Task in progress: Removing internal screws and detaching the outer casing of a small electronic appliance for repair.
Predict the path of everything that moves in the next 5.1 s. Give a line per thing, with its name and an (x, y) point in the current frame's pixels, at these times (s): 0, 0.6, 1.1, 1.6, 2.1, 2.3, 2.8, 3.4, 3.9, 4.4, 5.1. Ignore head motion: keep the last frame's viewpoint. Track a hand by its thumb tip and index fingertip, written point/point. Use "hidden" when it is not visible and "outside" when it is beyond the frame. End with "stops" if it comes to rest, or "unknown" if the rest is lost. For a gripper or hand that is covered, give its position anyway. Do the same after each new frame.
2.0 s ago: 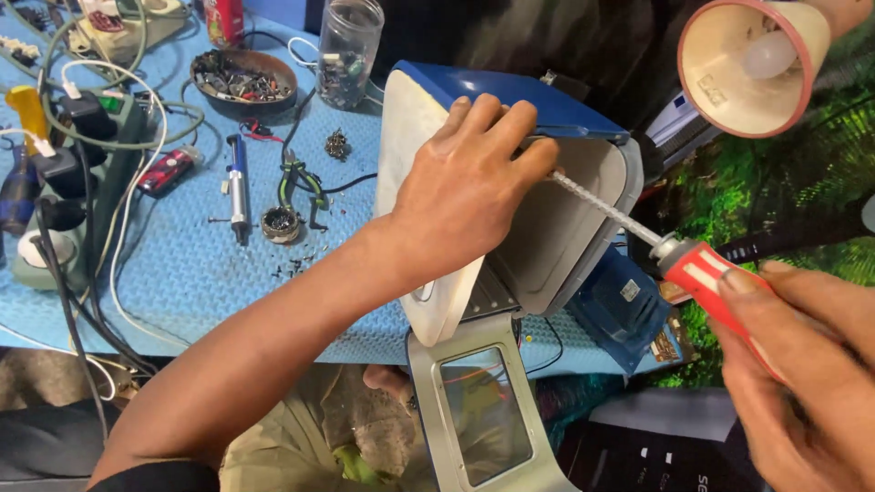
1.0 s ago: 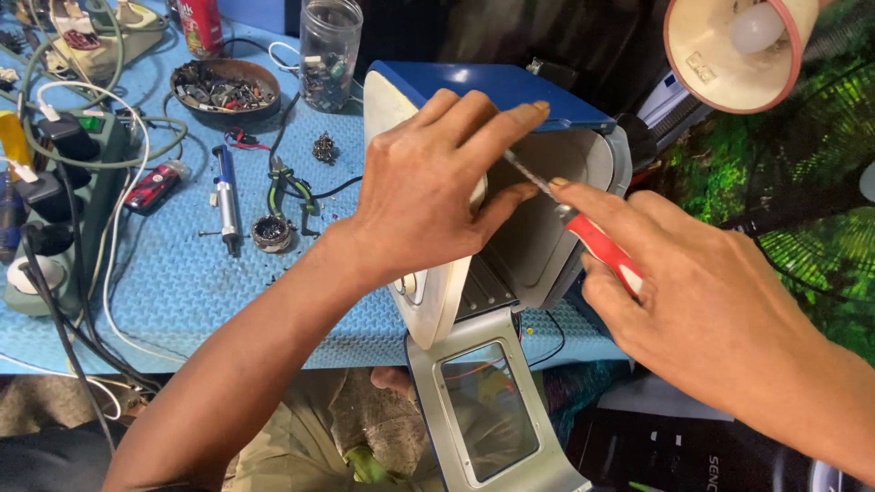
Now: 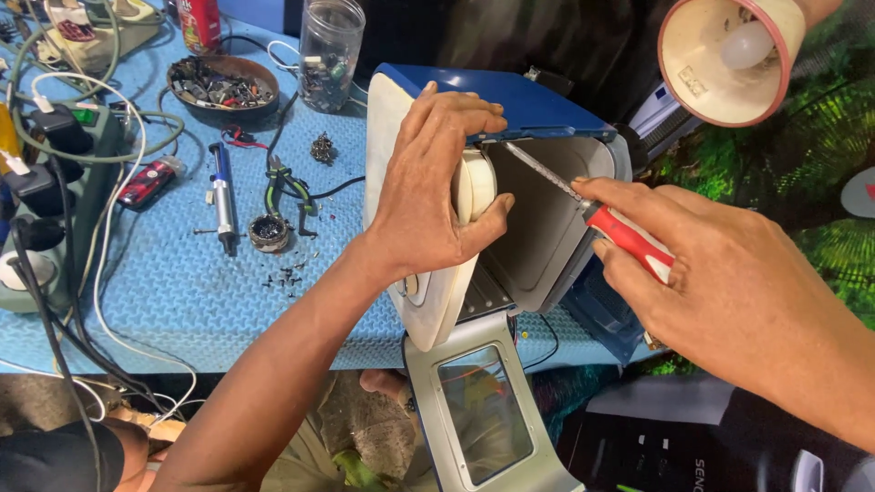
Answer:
red and white flag-pattern screwdriver: (602, 219) (586, 205) (587, 200) (584, 200) (580, 206) (575, 199) (568, 205) (569, 206) (582, 217) stops
small air fryer oven with glass door: (502, 235) (489, 231) (472, 234) (463, 232) (468, 229) (466, 231) (471, 237) (463, 234) (462, 234) (469, 235) (469, 237)
smooth blue plastic casing panel: (503, 98) (495, 99) (476, 100) (464, 100) (471, 96) (466, 97) (473, 100) (462, 98) (460, 100) (467, 99) (471, 102)
left hand: (509, 203)/(503, 132) (508, 204)/(500, 131) (499, 204)/(492, 134) (493, 204)/(484, 137) (493, 209)/(484, 138) (491, 206)/(483, 137) (493, 207)/(485, 138) (486, 209)/(478, 142) stops
right hand: (604, 252)/(575, 184) (591, 239)/(563, 179) (600, 249)/(596, 194) (605, 243)/(598, 180) (625, 272)/(584, 189) (595, 247)/(607, 172) (582, 285)/(558, 213) (606, 266)/(553, 212) (593, 274)/(581, 211) (612, 255)/(611, 197) (603, 261)/(609, 189)

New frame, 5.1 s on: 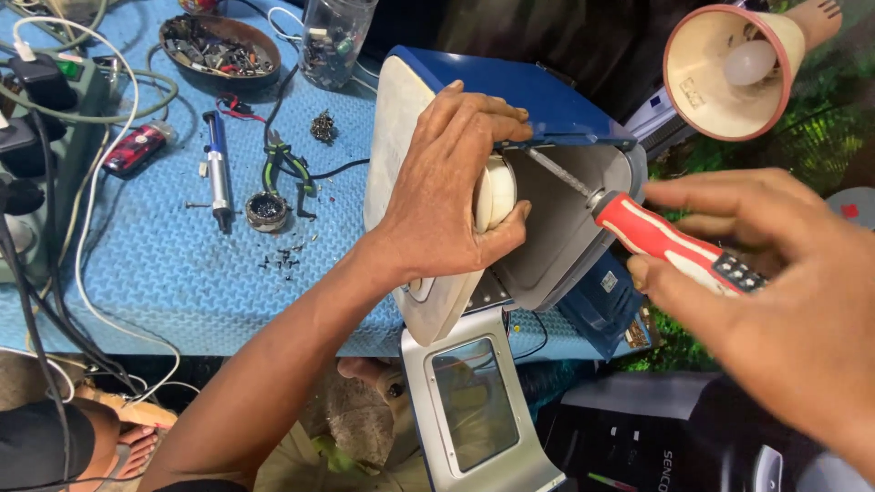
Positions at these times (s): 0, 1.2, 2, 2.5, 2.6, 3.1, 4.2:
smooth blue plastic casing panel: (520, 96) (519, 97) (536, 101) (532, 103) (525, 103) (532, 106) (519, 109)
left hand: (525, 210)/(526, 137) (528, 211)/(526, 140) (530, 210)/(533, 141) (519, 220)/(526, 150) (516, 222)/(521, 154) (520, 220)/(524, 156) (507, 222)/(513, 170)
right hand: (640, 264)/(652, 194) (643, 252)/(617, 218) (652, 233)/(631, 209) (648, 259)/(638, 196) (698, 256)/(644, 176) (676, 266)/(654, 189) (671, 294)/(623, 230)

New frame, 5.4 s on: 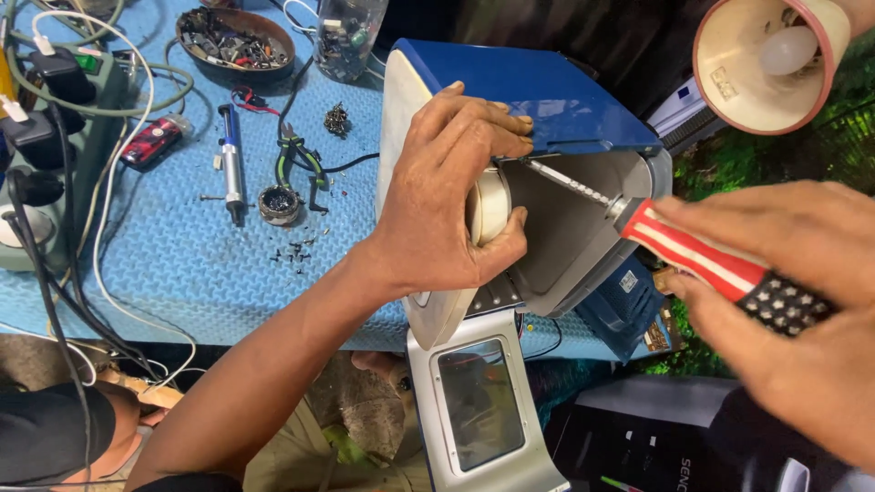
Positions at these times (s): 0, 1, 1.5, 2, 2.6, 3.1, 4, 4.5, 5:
red and white flag-pattern screwdriver: (647, 224) (657, 225) (638, 231) (642, 228) (646, 238) (636, 230) (640, 243) (628, 248) (636, 244)
small air fryer oven with glass door: (515, 232) (523, 237) (530, 239) (526, 233) (526, 242) (533, 239) stops
smooth blue plastic casing panel: (530, 97) (536, 98) (547, 101) (540, 98) (540, 103) (545, 104) stops
left hand: (520, 216)/(523, 156) (529, 195)/(528, 155) (519, 184)/(527, 158) (511, 183)/(522, 162) (513, 171)/(525, 143) (513, 171)/(523, 152) (501, 172)/(520, 158) (519, 176)/(521, 143) (516, 173)/(527, 150)
right hand: (682, 283)/(663, 198) (670, 266)/(690, 206) (689, 301)/(645, 247) (709, 275)/(676, 202) (669, 297)/(668, 222) (662, 291)/(629, 245) (676, 307)/(656, 274) (666, 364)/(758, 281) (657, 362)/(738, 264)

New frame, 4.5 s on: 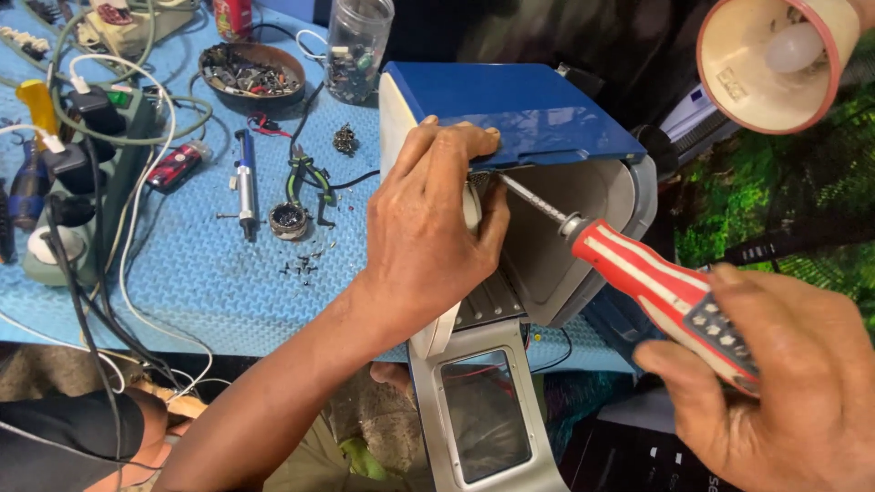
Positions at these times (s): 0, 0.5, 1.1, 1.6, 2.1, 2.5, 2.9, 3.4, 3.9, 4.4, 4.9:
red and white flag-pattern screwdriver: (606, 249) (609, 244) (614, 248) (611, 257) (606, 265) (644, 275) (665, 283) (671, 273) (590, 294) (609, 304) (639, 326)
small air fryer oven with glass door: (509, 242) (514, 247) (513, 249) (518, 247) (529, 248) (545, 252) (556, 250) (565, 251) (584, 250) (573, 252) (546, 249)
smooth blue plastic casing panel: (513, 112) (512, 110) (513, 109) (512, 109) (514, 109) (516, 109) (518, 107) (519, 105) (532, 106) stops
left hand: (496, 181)/(490, 150) (492, 178)/(498, 157) (490, 182)/(499, 171) (490, 182)/(502, 172) (494, 177)/(509, 169) (495, 179)/(515, 180) (513, 182)/(520, 183) (516, 173)/(521, 182) (530, 167)/(536, 180) (526, 151)/(521, 187) (541, 142)/(532, 133)
right hand: (647, 363)/(733, 277) (636, 362)/(705, 260) (636, 343)/(687, 273) (610, 320)/(660, 291) (634, 335)/(620, 329) (673, 335)/(668, 337) (687, 308)/(667, 286) (648, 302)/(687, 279) (585, 320)/(585, 293) (575, 307)/(589, 292) (570, 298)/(586, 265)

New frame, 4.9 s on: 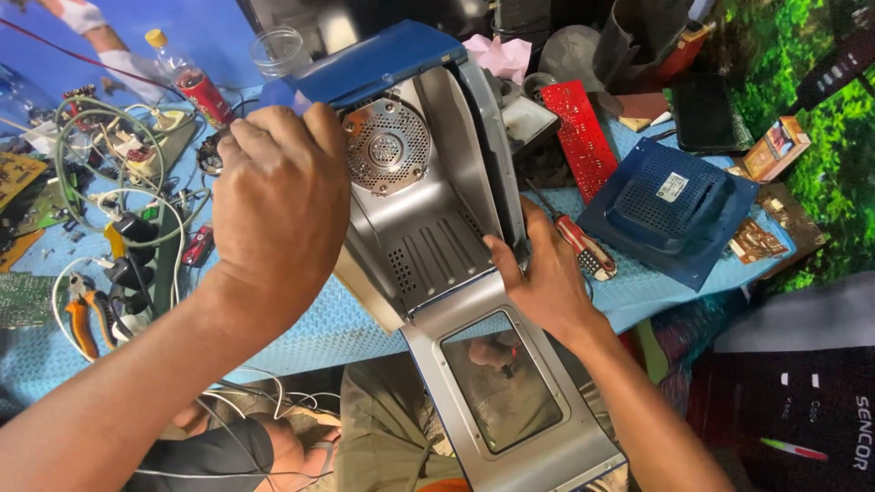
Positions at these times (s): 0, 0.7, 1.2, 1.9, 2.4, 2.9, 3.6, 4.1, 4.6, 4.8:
small air fryer oven with glass door: (413, 208) (416, 206) (418, 207) (420, 184) (426, 188) (389, 201) (389, 197) (382, 192) (390, 193) (407, 200)
smooth blue plastic casing panel: (369, 66) (401, 53) (376, 57) (376, 57) (376, 57) (387, 56) (387, 56) (384, 57) (381, 59) (372, 54)
left hand: (308, 120)/(293, 117) (330, 124)/(306, 108) (215, 190)/(209, 213) (293, 270)/(298, 266) (228, 153)/(209, 102) (243, 127)/(274, 89) (233, 99)/(268, 80) (236, 96)/(270, 80) (231, 100)/(271, 82) (189, 66)/(247, 46)
right hand: (494, 242)/(514, 199) (492, 235)/(511, 202) (490, 238)/(512, 205) (476, 229)/(497, 194) (483, 231)/(506, 199) (485, 233)/(507, 195) (488, 234)/(503, 206) (461, 225)/(506, 188) (471, 173)/(506, 118) (472, 180)/(499, 131)

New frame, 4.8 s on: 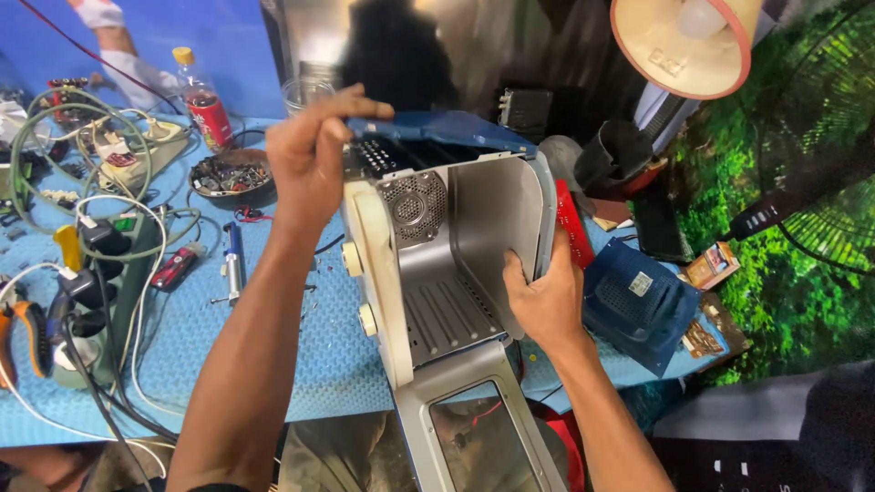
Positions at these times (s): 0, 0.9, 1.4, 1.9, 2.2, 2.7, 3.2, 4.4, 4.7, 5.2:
small air fryer oven with glass door: (444, 262) (444, 266) (441, 275) (432, 279) (431, 282) (434, 284) (433, 284) (460, 290) stops
smooth blue plastic casing panel: (435, 131) (430, 140) (446, 138) (411, 126) (418, 127) (404, 98) outside (563, 152) (567, 175) (584, 225)
left hand: (343, 123)/(379, 114) (356, 167)/(379, 148) (443, 177)/(453, 149) (394, 159)/(411, 136) (392, 152)/(396, 128) (359, 90)/(350, 94) outside (448, 129)/(461, 105) (487, 162)/(494, 137) (521, 247)/(508, 171)
right hand: (509, 256)/(539, 218) (510, 262)/(542, 224) (509, 273)/(538, 229) (506, 276)/(533, 241) (500, 278)/(531, 245) (496, 284)/(537, 254) (496, 283)/(537, 255) (593, 309)/(593, 260) (703, 318)/(652, 257) (662, 313)/(655, 301)

